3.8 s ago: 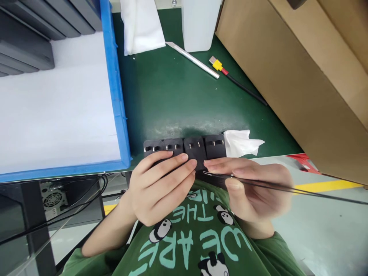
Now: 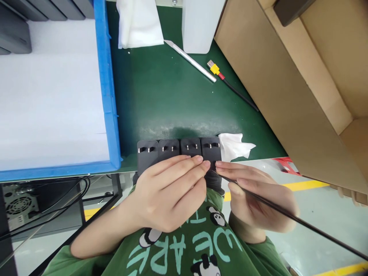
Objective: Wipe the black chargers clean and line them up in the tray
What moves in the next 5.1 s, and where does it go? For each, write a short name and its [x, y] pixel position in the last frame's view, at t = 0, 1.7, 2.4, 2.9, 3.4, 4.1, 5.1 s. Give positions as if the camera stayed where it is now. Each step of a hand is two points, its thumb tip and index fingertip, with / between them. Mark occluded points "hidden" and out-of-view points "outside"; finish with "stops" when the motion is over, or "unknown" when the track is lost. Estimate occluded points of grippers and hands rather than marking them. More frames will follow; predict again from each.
black tweezers: [282, 211] [288, 208] [288, 210] [286, 208] [308, 192] [301, 208] [285, 197]
left hand: [200, 182]/[203, 181] [201, 181]/[208, 175] [203, 179]/[209, 175] [203, 181]/[209, 174] [205, 180]/[215, 172] [196, 195]/[200, 190] [201, 192]/[205, 185]
right hand: [222, 183]/[231, 186] [227, 180]/[230, 182] [230, 181]/[236, 183] [230, 182]/[237, 182] [279, 181]/[281, 177] [242, 186]/[255, 183] [229, 183]/[241, 180]

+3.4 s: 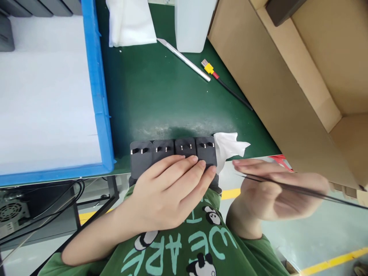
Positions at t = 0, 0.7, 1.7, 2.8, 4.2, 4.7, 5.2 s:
black tweezers: [299, 189] [290, 205] [276, 194] [258, 211] [254, 194] [296, 184] [169, 75]
pair of black chargers: [195, 150] [197, 153] [196, 153] [196, 154] [196, 155] [201, 155] [200, 164]
left hand: [200, 180]/[211, 171] [192, 196]/[196, 190] [197, 192]/[200, 185] [171, 185]/[175, 185] [177, 189]/[177, 185] [194, 203]/[203, 191] [156, 187]/[131, 142]
right hand: [272, 179]/[274, 175] [237, 185]/[248, 182] [224, 182]/[235, 179] [206, 186]/[214, 194] [236, 181]/[241, 175] [266, 175]/[285, 168] [222, 121]/[229, 103]

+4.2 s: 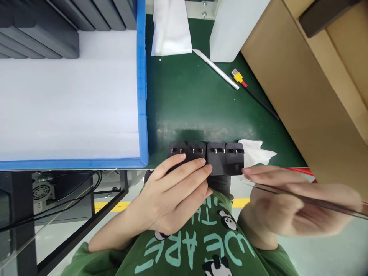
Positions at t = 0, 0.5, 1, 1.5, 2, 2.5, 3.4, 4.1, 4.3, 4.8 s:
black tweezers: [308, 200] [339, 194] [205, 84] stops
crumpled white wipe: [255, 153] [255, 153] [255, 153] [255, 153] [248, 152] [206, 183] [223, 190] [315, 126] hidden hidden
pair of black chargers: [187, 152] [185, 157] [185, 157] [184, 157] [189, 160] [191, 159] [190, 158] [195, 159] stops
pair of black chargers: [225, 158] [229, 159] [235, 167] [222, 160] stops
left hand: [204, 189]/[205, 185] [222, 204]/[231, 194] [188, 185]/[183, 141] [196, 172]/[201, 143] [198, 176]/[202, 138] [199, 169]/[203, 143] [195, 164]/[202, 142] [207, 173]/[213, 144] stops
right hand: [277, 187]/[285, 182] [306, 184]/[327, 179] [255, 128]/[265, 112] [203, 176]/[213, 142] [249, 161]/[249, 154] [217, 196]/[201, 182] [229, 197]/[220, 182] outside/[337, 106] unknown

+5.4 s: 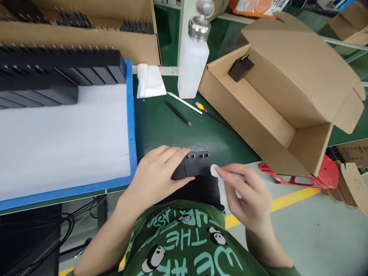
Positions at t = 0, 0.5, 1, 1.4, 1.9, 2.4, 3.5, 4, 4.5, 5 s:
crumpled white wipe: [216, 170] [203, 175] [203, 174] [195, 174] [199, 175] [190, 174] [235, 168] [209, 176] [218, 149] [218, 149]
pair of black chargers: [179, 166] [181, 165] [180, 167] [181, 166] [181, 166] [179, 167] [179, 166] [180, 167] [171, 169] [118, 184]
left hand: [192, 174]/[188, 152] [190, 171]/[188, 151] [189, 170]/[188, 151] [187, 169]/[188, 151] [187, 169]/[188, 151] [186, 168]/[187, 152] [194, 175]/[188, 152] [194, 178]/[189, 144] [181, 182]/[173, 146] [41, 187]/[127, 153]
right hand: [234, 177]/[220, 168] [205, 190]/[197, 174] [209, 188]/[199, 171] [200, 192]/[192, 174] [201, 188]/[191, 176] [200, 189]/[189, 176] [234, 178]/[228, 170] [218, 183]/[210, 174] [223, 154]/[225, 141] [222, 162]/[229, 150]

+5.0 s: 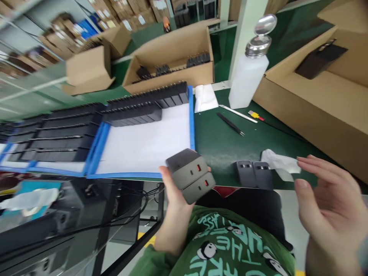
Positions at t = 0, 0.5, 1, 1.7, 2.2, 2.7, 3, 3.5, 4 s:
crumpled white wipe: [281, 163] [267, 157] [219, 185] [278, 152] [278, 152] [278, 152] [282, 147] [283, 140] [226, 188]
pair of black chargers: [191, 176] [200, 184] [199, 188] [209, 177] [359, 85] [320, 59] [297, 71] stops
pair of black chargers: [254, 175] [254, 175] [254, 175] [254, 175] [254, 175] [254, 175] [257, 175] [224, 172] [215, 177]
left hand: [162, 167]/[192, 155] [170, 168]/[205, 168] [179, 170]/[213, 173] [198, 170]/[203, 160] [235, 170]/[231, 134] [259, 188]/[248, 147] [268, 189]/[267, 168] [200, 144]/[223, 151] [192, 150]/[219, 159]
right hand: [286, 179]/[298, 166] [270, 160]/[274, 159] [238, 194]/[219, 190] [256, 183]/[262, 144] [349, 110]/outside [307, 59]/[319, 44] [306, 132]/[292, 123] [291, 147]/[278, 142] [244, 203]/[224, 189]

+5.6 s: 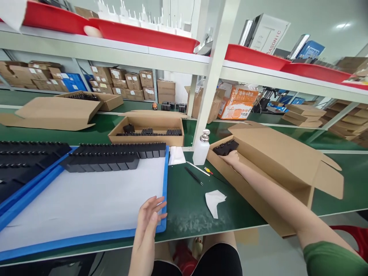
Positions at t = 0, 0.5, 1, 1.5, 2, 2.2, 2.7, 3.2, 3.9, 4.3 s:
crumpled white wipe: [214, 202] [214, 202] [214, 202] [214, 202] [214, 202] [214, 202] [214, 202] [214, 202] [227, 169] [205, 132]
row of five black chargers: [119, 162] [119, 162] [119, 162] [115, 161] [111, 162] [142, 173] [210, 198] [196, 206] [198, 208] [195, 206]

